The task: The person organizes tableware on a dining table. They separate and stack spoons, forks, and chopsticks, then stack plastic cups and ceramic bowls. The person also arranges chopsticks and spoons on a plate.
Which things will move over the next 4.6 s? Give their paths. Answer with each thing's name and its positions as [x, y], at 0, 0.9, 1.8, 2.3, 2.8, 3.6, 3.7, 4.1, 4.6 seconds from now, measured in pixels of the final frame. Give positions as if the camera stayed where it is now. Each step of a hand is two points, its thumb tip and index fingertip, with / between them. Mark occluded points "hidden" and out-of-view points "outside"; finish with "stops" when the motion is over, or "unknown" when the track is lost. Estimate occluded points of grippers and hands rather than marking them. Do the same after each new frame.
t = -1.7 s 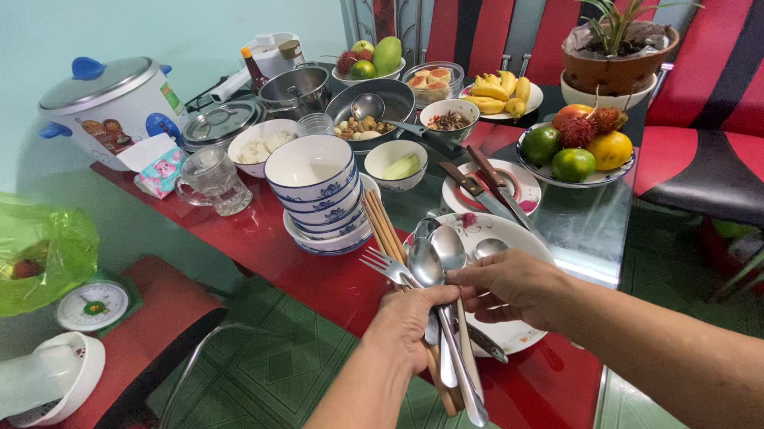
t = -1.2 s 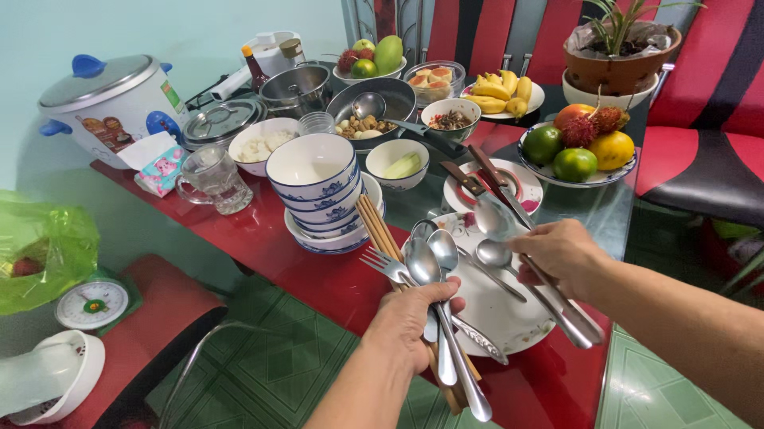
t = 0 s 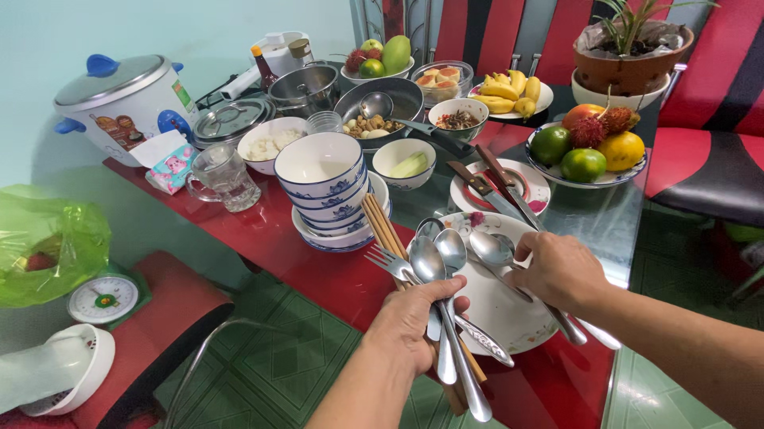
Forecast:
large steel spoon: [525, 280] [493, 262] [485, 232] [484, 233] [497, 234] [511, 250] [512, 250] [518, 256] [518, 256]
round steel spoon: [513, 262] [493, 259] [479, 234] [477, 234] [488, 230] [496, 252] [498, 251] [499, 257] [500, 267]
right hand: [512, 283]/[525, 263] [504, 291]/[503, 253] [481, 240]/[481, 241] [485, 248]/[483, 253] [503, 256]/[506, 268] [524, 285]/[526, 283] [524, 285]/[531, 287] [487, 305]/[471, 292] [508, 296]/[513, 285]

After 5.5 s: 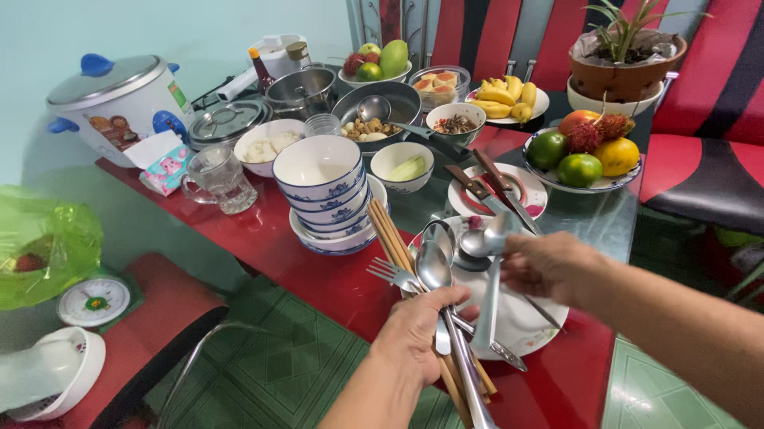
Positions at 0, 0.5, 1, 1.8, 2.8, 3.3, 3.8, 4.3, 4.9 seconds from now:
bundle of wooden chopsticks: [415, 292] [418, 291] [419, 293] [419, 288] [429, 303] stops
small steel spoon: [494, 276] [523, 261] [527, 264] [527, 264] hidden hidden hidden hidden hidden
long steel tablespoon: [451, 327] [448, 321] [446, 321] [447, 318] [483, 302] [474, 318] [478, 312] [470, 317] [474, 319]
steel tablespoon: [454, 298] [454, 302] [458, 304] [548, 261] [539, 261] stops
shiny steel spoon: hidden hidden hidden hidden [472, 297] [466, 305] [468, 296] [545, 239] [532, 257]
left hand: [461, 287]/[462, 294] [461, 284]/[468, 290] [460, 285]/[466, 290] [454, 270]/[453, 282] [466, 283]/[464, 282] [468, 290]/[469, 288] [471, 281]/[470, 279] [465, 277]/[468, 282] [461, 274]/[469, 280]
right hand: [502, 244]/[501, 258] [499, 241]/[512, 243] [503, 234]/[508, 243] [522, 242]/[528, 256] [472, 275]/[471, 277] [529, 251]/[529, 246] [500, 244]/[511, 255] [515, 220]/[522, 235] [518, 249]/[519, 242]

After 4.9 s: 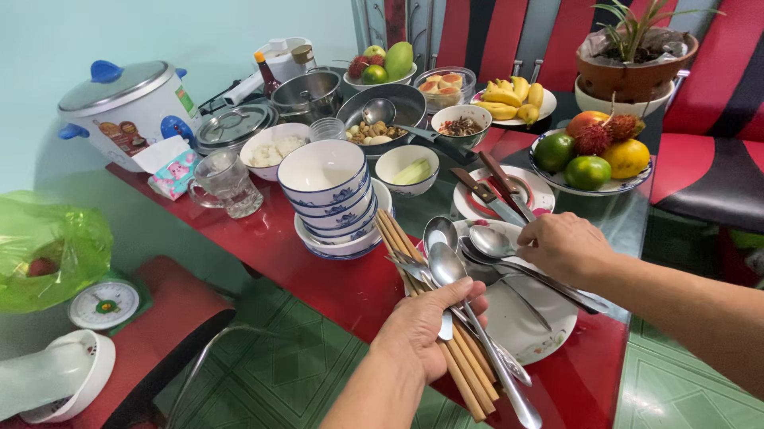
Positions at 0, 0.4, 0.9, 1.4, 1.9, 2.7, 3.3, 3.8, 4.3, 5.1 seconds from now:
bundle of wooden chopsticks: [432, 312] [435, 311] [440, 310] [438, 312] [442, 307] [446, 313] [442, 316] [444, 312] [442, 311] [448, 308]
long steel tablespoon: [477, 329] [481, 324] [541, 269] [536, 268] [522, 257] stops
steel fork with patterned handle: [456, 312] [459, 311] [466, 315] [464, 317] [488, 313] [506, 292] [472, 272] stops
short steel soup spoon: [441, 238] [438, 239] [444, 262] [441, 264] [446, 259] [448, 265] [509, 283] [495, 292] [493, 300] [489, 315]
left hand: [465, 281]/[473, 286] [461, 271]/[464, 283] [464, 276]/[463, 284] [462, 275]/[462, 292] [463, 272]/[463, 285] [453, 271]/[462, 284] [462, 301]/[457, 295] [461, 293]/[458, 288] [459, 288]/[467, 289] [468, 287]/[458, 275]
right hand: [523, 254]/[524, 247] [466, 309]/[477, 317] [527, 264]/[524, 253] [522, 256]/[523, 244] [480, 307]/[490, 321] [486, 270]/[500, 290] [509, 276]/[511, 284] [507, 295]/[514, 287] [460, 300]/[464, 313] [490, 286]/[502, 288]

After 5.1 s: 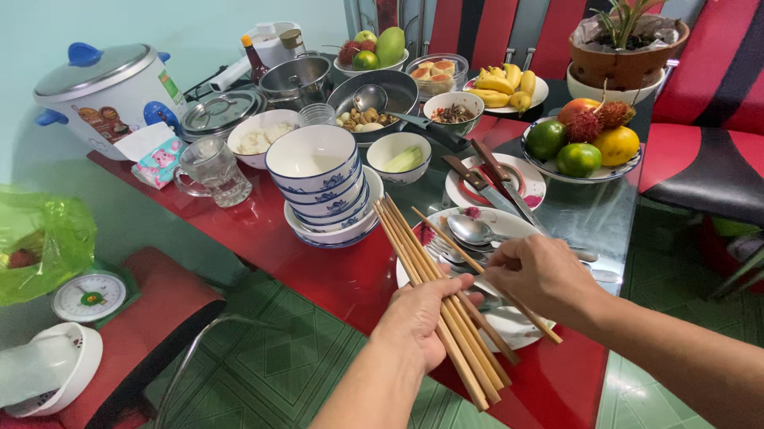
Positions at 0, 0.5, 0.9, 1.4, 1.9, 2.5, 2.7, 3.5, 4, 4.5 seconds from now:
single wooden chopstick: hidden [461, 264] [487, 262] [478, 264] [478, 264] [478, 264] [478, 264] hidden hidden hidden
left hand: [458, 279]/[448, 267] [447, 263]/[449, 262] [445, 285]/[437, 272] [440, 267]/[452, 274] [441, 277]/[452, 287] [442, 276]/[452, 279] [440, 264]/[456, 271] [437, 276]/[445, 267] [437, 285]/[443, 280] [436, 284]/[450, 283]
right hand: [480, 277]/[492, 280] [466, 277]/[464, 281] [496, 278]/[498, 267] [452, 294]/[456, 308] [476, 294]/[481, 280] [475, 282]/[484, 276] [451, 290]/[451, 300] [455, 285]/[463, 291] [465, 303]/[469, 285] [461, 287]/[469, 292]

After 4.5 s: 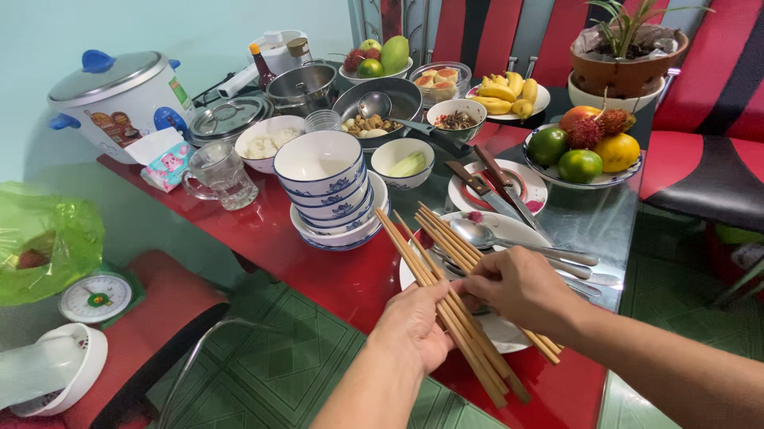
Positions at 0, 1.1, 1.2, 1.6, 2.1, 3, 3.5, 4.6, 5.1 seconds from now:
bundle of wooden chopsticks: [446, 307] [442, 301] [441, 303] [441, 303] [437, 298] [439, 311] [482, 274] [490, 280] [499, 293]
left hand: [441, 282]/[455, 281] [439, 280]/[450, 272] [436, 280]/[446, 270] [437, 284]/[438, 274] [436, 279]/[440, 273] [425, 284]/[433, 286] [439, 279]/[451, 279] [471, 269]/[484, 256] [436, 274]/[438, 260]
right hand: [467, 284]/[475, 290] [462, 283]/[465, 287] [454, 289]/[457, 297] [471, 300]/[470, 282] [461, 280]/[466, 282] [472, 293]/[470, 285] [463, 292]/[469, 286] [487, 285]/[496, 274] [454, 253]/[465, 250]

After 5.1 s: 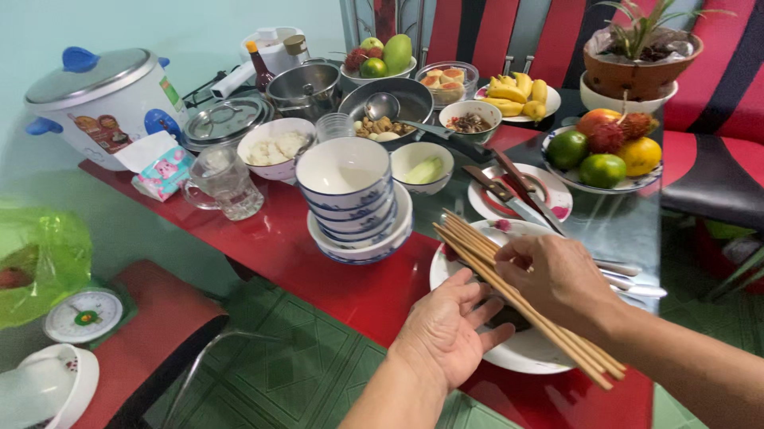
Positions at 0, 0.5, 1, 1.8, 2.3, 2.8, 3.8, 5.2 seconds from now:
bundle of wooden chopsticks: [525, 298] [502, 260] stops
stack of clear plastic cups: [335, 127] [335, 127] [335, 127] [327, 137] [319, 134] [184, 149] [179, 207] [162, 201]
left hand: [479, 286]/[472, 268] [349, 276]/[363, 262] [278, 236]/[302, 228] [296, 173]/[315, 177] [288, 181]/[297, 193] [216, 136]/[244, 169] [227, 199]/[258, 223] [229, 187]/[248, 219]
right hand: [497, 263]/[504, 258] [477, 184]/[477, 190] [457, 142]/[458, 145] [375, 127]/[387, 144] [373, 150]/[375, 146] [279, 171]/[293, 186] [263, 191]/[269, 215] [275, 206]/[288, 218]

